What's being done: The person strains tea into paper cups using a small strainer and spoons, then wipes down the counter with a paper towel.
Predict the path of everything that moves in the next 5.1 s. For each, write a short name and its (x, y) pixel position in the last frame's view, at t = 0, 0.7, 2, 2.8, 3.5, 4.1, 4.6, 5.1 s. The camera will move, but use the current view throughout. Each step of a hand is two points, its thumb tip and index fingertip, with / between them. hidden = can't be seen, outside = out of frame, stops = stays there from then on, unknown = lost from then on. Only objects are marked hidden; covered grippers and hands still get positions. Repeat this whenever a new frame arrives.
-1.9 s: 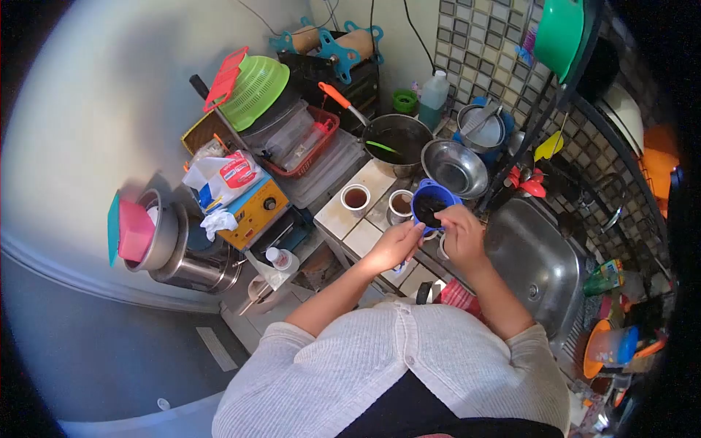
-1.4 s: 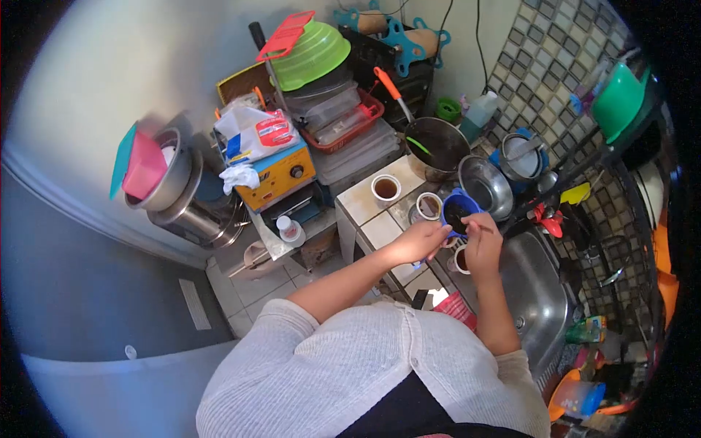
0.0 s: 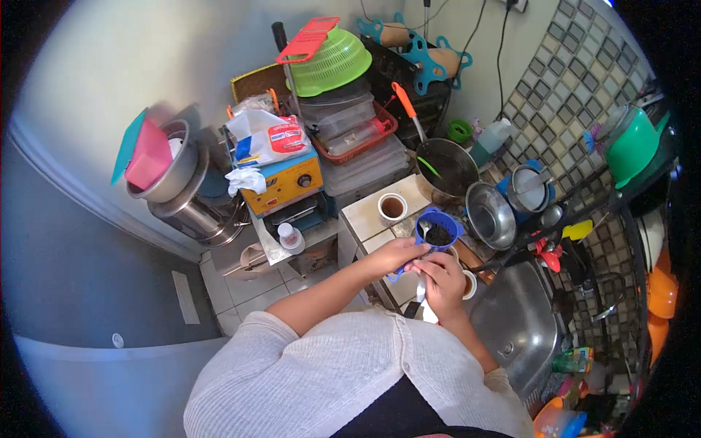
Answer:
blue plastic strainer: (437, 231) (345, 210) (351, 199) (341, 195) (371, 206) (412, 177) (443, 174) (431, 176)
metal spoon: (423, 250) (332, 237) (327, 213) (314, 205) (344, 214) (389, 186) (434, 183) hidden
white cup of tea: (392, 208) (390, 210) (417, 204) (430, 209) (440, 310) stops
left hand: (426, 247)/(424, 259) (336, 231)/(331, 247) (331, 209)/(322, 219) (317, 203)/(307, 214) (349, 210)/(342, 221) (395, 188)/(386, 193) (439, 177)/(430, 184) (418, 174)/(401, 182)
right hand: (421, 270)/(423, 260) (386, 225)/(381, 192) (405, 209)/(414, 178) (410, 212)/(428, 186) (425, 307)/(448, 300) (433, 314)/(460, 309) (483, 331)/(502, 329) (495, 301)/(506, 299)

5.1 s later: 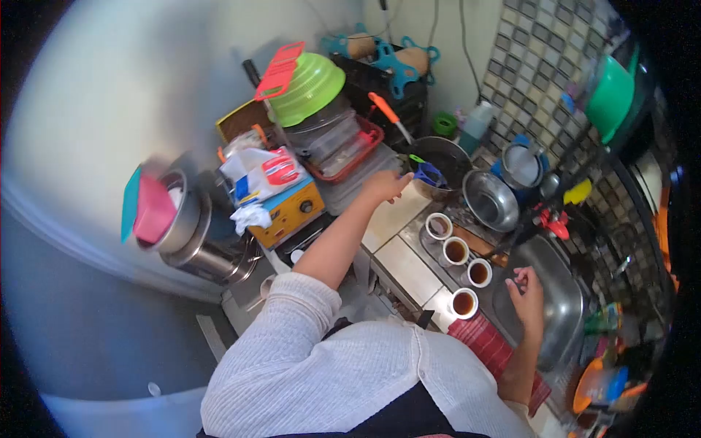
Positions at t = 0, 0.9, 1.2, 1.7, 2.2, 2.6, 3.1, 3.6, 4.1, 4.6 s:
white paper towel: hidden (227, 170) (232, 169) (216, 159) (188, 189) (328, 245) (380, 244) (396, 197) (369, 215) (359, 220)
left hand: (412, 178)/(397, 188) (275, 294)/(284, 294) (238, 296)/(247, 295) (222, 274)/(225, 268) (234, 228)/(233, 219) (272, 265)/(275, 254) (290, 259)/(294, 254) (280, 259)/(284, 256) (282, 259)/(287, 256) (277, 263)/(282, 261)
right hand: (510, 282)/(521, 277) (296, 228)/(298, 219) (249, 151)/(257, 139) (230, 137)/(236, 127) (221, 211)/(221, 203) (354, 258)/(350, 236) (362, 276)/(380, 244) (394, 200)/(410, 193) (369, 225)/(370, 211) (363, 222)/(360, 213)

